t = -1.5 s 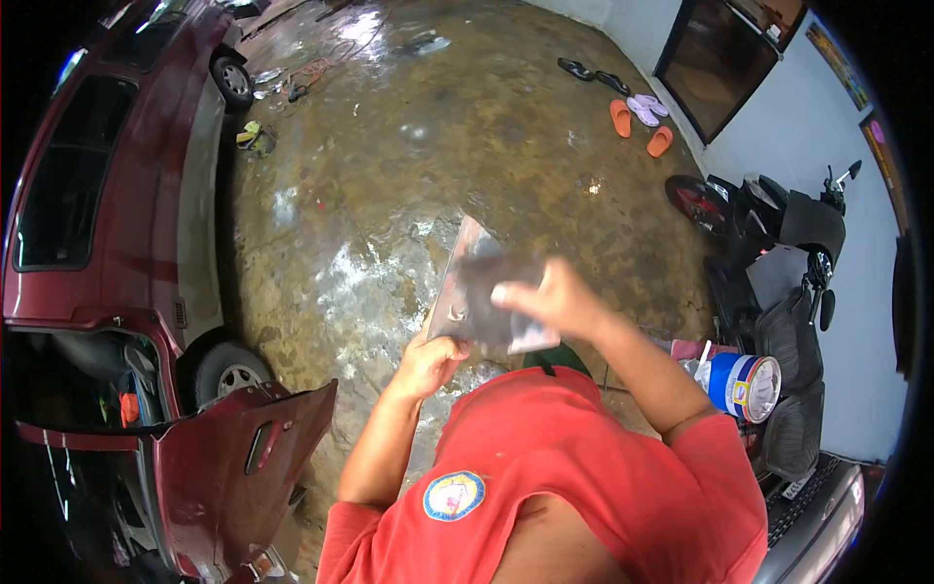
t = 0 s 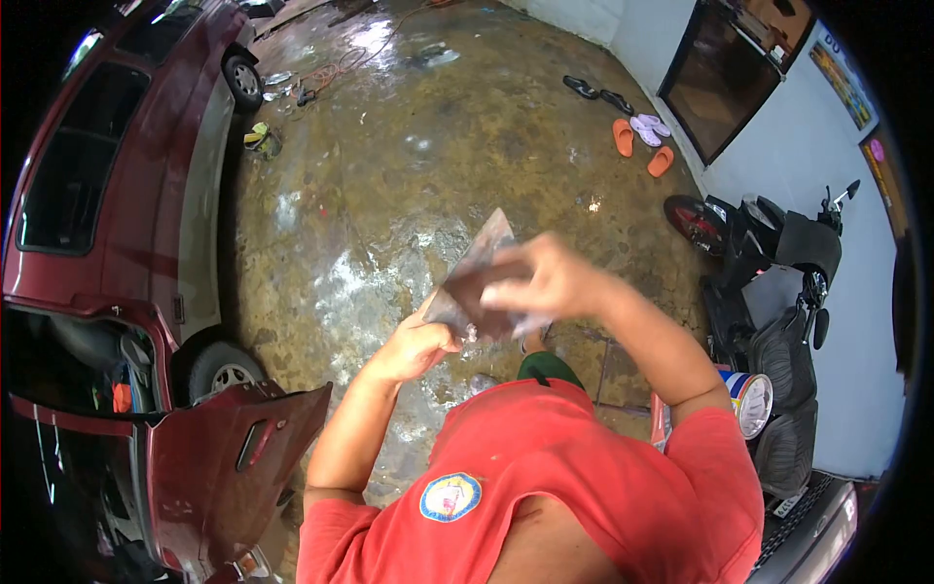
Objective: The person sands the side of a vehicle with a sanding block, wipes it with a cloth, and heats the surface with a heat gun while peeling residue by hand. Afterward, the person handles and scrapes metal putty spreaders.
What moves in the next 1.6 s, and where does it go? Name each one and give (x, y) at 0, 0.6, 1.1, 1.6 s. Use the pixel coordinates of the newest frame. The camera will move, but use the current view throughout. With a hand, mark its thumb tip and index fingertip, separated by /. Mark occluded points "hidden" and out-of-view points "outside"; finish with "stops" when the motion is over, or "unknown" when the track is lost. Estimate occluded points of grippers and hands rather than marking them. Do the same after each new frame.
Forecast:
large metal putty spreader: (468, 277) (446, 260) stops
small dark metal putty spreader: (495, 296) (514, 268) (514, 277) (504, 292)
left hand: (451, 347)/(470, 277) (423, 284)/(443, 248) stops

